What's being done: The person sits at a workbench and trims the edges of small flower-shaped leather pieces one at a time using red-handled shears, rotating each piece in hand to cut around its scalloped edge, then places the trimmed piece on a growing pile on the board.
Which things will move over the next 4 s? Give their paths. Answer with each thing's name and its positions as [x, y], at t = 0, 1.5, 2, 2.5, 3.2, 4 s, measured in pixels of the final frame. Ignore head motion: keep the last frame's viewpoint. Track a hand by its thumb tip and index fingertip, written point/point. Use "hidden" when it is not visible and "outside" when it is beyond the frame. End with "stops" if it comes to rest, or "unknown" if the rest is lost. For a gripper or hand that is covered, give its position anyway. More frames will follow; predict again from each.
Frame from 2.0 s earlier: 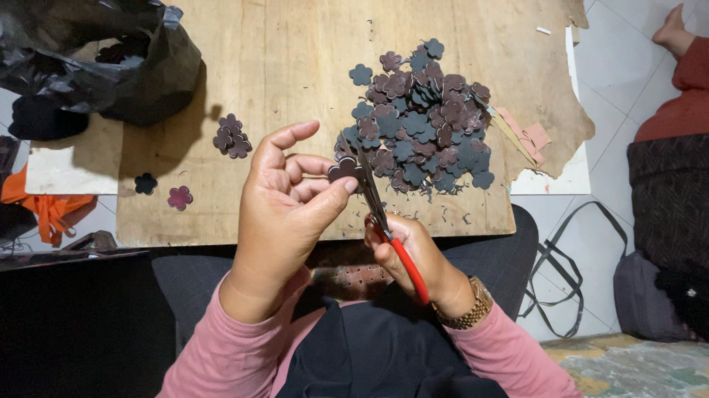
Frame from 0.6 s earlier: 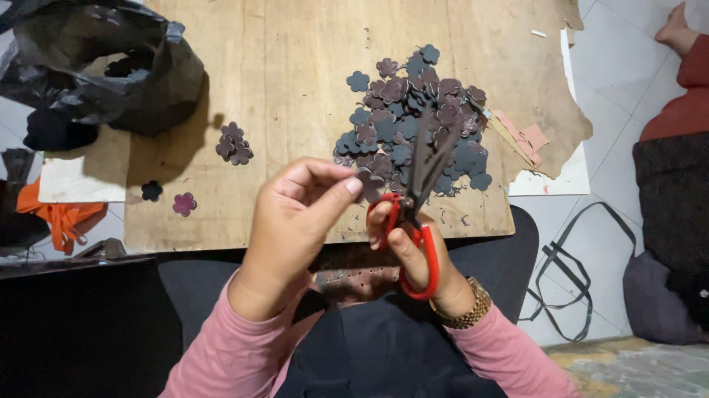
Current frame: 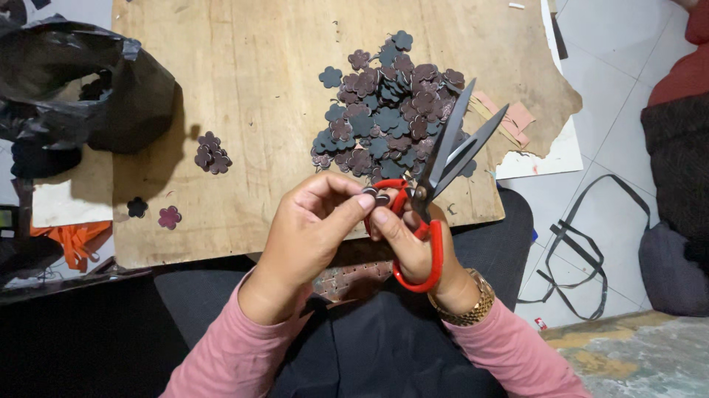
red-handled shears: [422, 197] [359, 221] [361, 221] [357, 222] [350, 223] [368, 219]
dark brown leather flower piece: [376, 197] [323, 184] [326, 182] [317, 185] [305, 193] [305, 186]
left hand: [361, 197]/[362, 190] [326, 193]/[321, 183] [330, 190]/[323, 183] [321, 195]/[307, 169] [311, 204]/[294, 165] [298, 187]/[296, 176]
right hand: [381, 213]/[377, 218] [340, 256]/[335, 220] [352, 247]/[342, 230] [351, 252]/[354, 248] [347, 258]/[355, 253] [363, 253]/[346, 228]

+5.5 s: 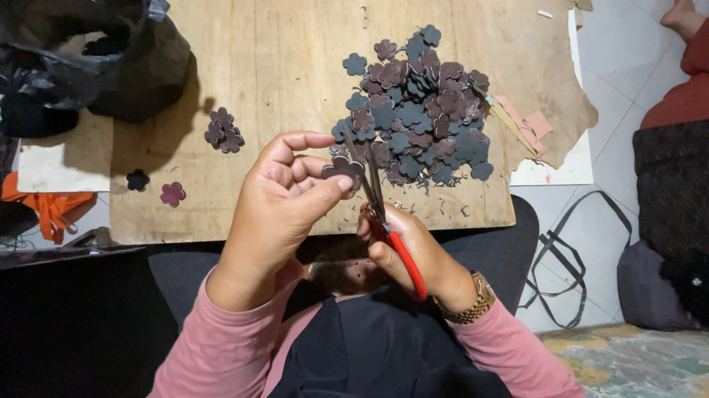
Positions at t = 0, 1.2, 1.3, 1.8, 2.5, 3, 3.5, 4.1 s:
red-handled shears: [381, 218] [380, 219] [385, 222] [407, 204] [464, 185] [469, 179] [382, 226] [414, 192]
dark brown leather flower piece: [342, 172] [345, 180] [341, 173] [350, 177] [380, 191] [371, 180] [347, 179] [310, 141]
left hand: [342, 179]/[333, 140] [344, 187]/[329, 147] [341, 181]/[333, 149] [342, 176]/[342, 169] [369, 193]/[372, 186] [363, 185]/[360, 165] [347, 187]/[338, 152] [304, 151]/[302, 116]
right hand: [373, 253]/[360, 223] [377, 255]/[372, 240] [387, 259]/[368, 232] [383, 226]/[372, 217] [406, 199]/[402, 195] [421, 197]/[407, 203] [369, 266]/[356, 236] [405, 212]/[384, 211]

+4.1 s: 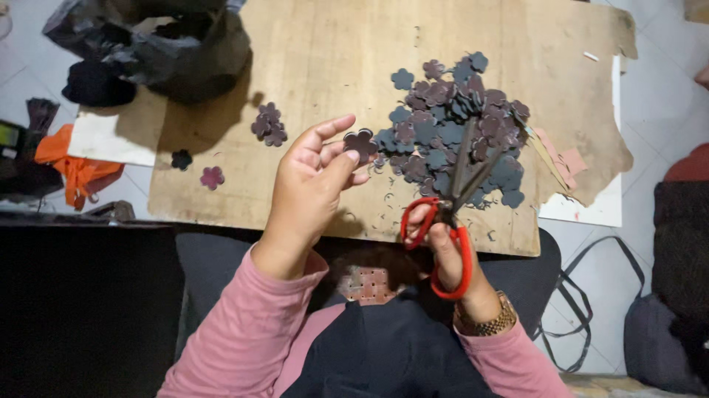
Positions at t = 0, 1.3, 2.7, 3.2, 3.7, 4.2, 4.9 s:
red-handled shears: [448, 209] [467, 194] stops
dark brown leather flower piece: [360, 145] [344, 141] [369, 180] [368, 172] [372, 178] [376, 176] [344, 166]
left hand: [354, 153]/[356, 121] [333, 150]/[330, 117] [366, 187]/[352, 172] [358, 186]/[347, 155] [365, 190]/[358, 163] [366, 180]/[360, 165] [337, 174]/[329, 159]
right hand: [437, 227]/[413, 223] [454, 185]/[424, 188] [450, 188]/[426, 189] [445, 181]/[422, 183] stops

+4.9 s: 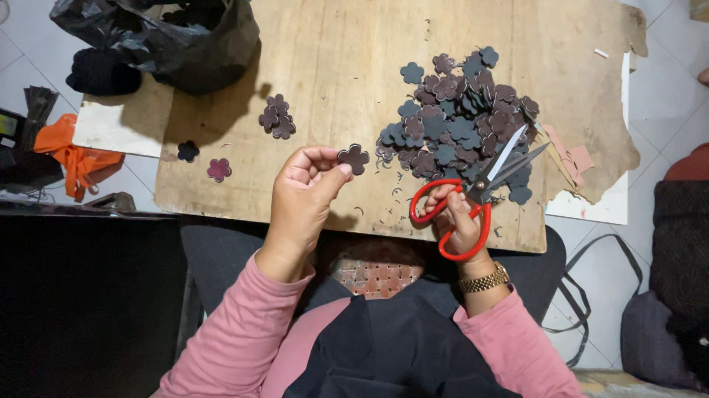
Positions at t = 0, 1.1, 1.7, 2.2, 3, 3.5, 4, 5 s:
red-handled shears: [479, 188] [479, 187] [528, 197] [557, 191] [572, 194] [577, 208] [562, 183] [535, 137]
dark brown leather flower piece: [353, 159] [295, 125] stops
left hand: [347, 167]/[339, 153] [340, 152]/[284, 108] [449, 188]/[411, 108] [460, 147]/[435, 91] [483, 86]/[475, 75] [444, 80]/[431, 71] [446, 63]/[436, 57] [451, 151]/[457, 128]
right hand: [451, 175]/[431, 178] [450, 173]/[430, 177] [509, 179]/[482, 181] [545, 163]/[516, 166] [550, 150]/[523, 161] [552, 136]/[516, 153] [547, 134]/[525, 150] [477, 137]/[487, 135]

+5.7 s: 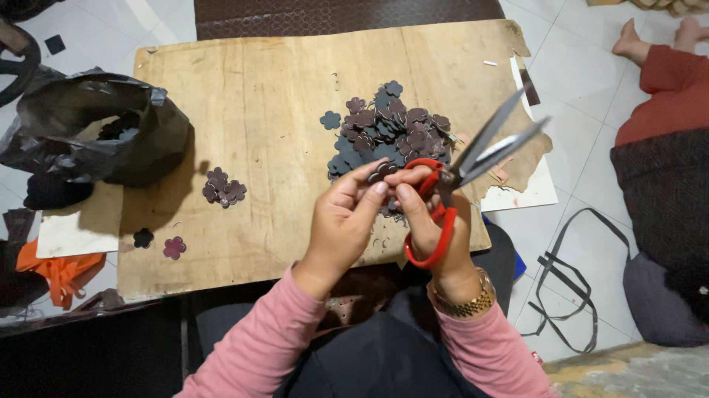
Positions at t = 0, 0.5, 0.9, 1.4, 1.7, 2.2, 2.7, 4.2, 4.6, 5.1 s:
red-handled shears: [449, 180] [463, 185] [408, 207] [369, 235] stops
dark brown leather flower piece: [382, 174] [393, 196] [351, 178] [344, 188] [343, 199] [345, 206] [347, 205] [348, 197] [350, 199] [351, 191]
left hand: [384, 186]/[388, 159] [380, 198]/[387, 196] [347, 188]/[351, 170] [332, 198]/[329, 175] [329, 208]/[311, 167] [331, 210]/[305, 173] [333, 210]/[304, 174] [333, 204]/[302, 181] [337, 206]/[306, 182] [340, 203]/[313, 187]
right hand: [406, 188]/[405, 180] [414, 196]/[418, 186] [375, 239]/[377, 216] [347, 277]/[346, 231] [352, 289]/[344, 246] [354, 287]/[350, 256] [363, 293]/[348, 258] [371, 278]/[360, 265] [374, 278]/[353, 258] [373, 286]/[349, 259]

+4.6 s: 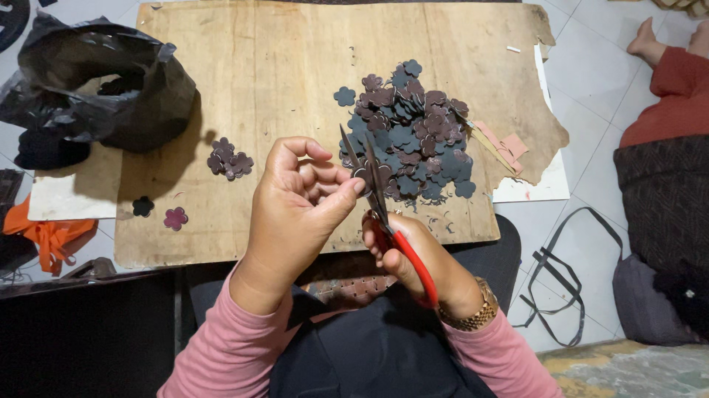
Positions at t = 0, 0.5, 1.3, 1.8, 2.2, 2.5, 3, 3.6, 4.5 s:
red-handled shears: [382, 216] [388, 220] [392, 216] [388, 213] [388, 215] [388, 214] [390, 219] [399, 219] [400, 218]
dark brown leather flower piece: [371, 178] [373, 170] [378, 164] [372, 167] [371, 172] [370, 171] [372, 181] [385, 185] [390, 193]
left hand: [357, 185]/[326, 157] [360, 182]/[333, 163] [368, 181]/[336, 168] [364, 181]/[333, 166] [367, 185]/[335, 165] [367, 184]/[338, 159] [369, 189]/[359, 181] [376, 193]/[369, 184] [386, 201]/[381, 200]
right hand: [393, 261]/[366, 241] [395, 270]/[363, 240] [396, 258]/[367, 228] [394, 255]/[376, 239] [394, 258]/[373, 236] [395, 255]/[376, 242] [408, 260]/[364, 234] [414, 260]/[364, 226] [408, 257]/[373, 234]

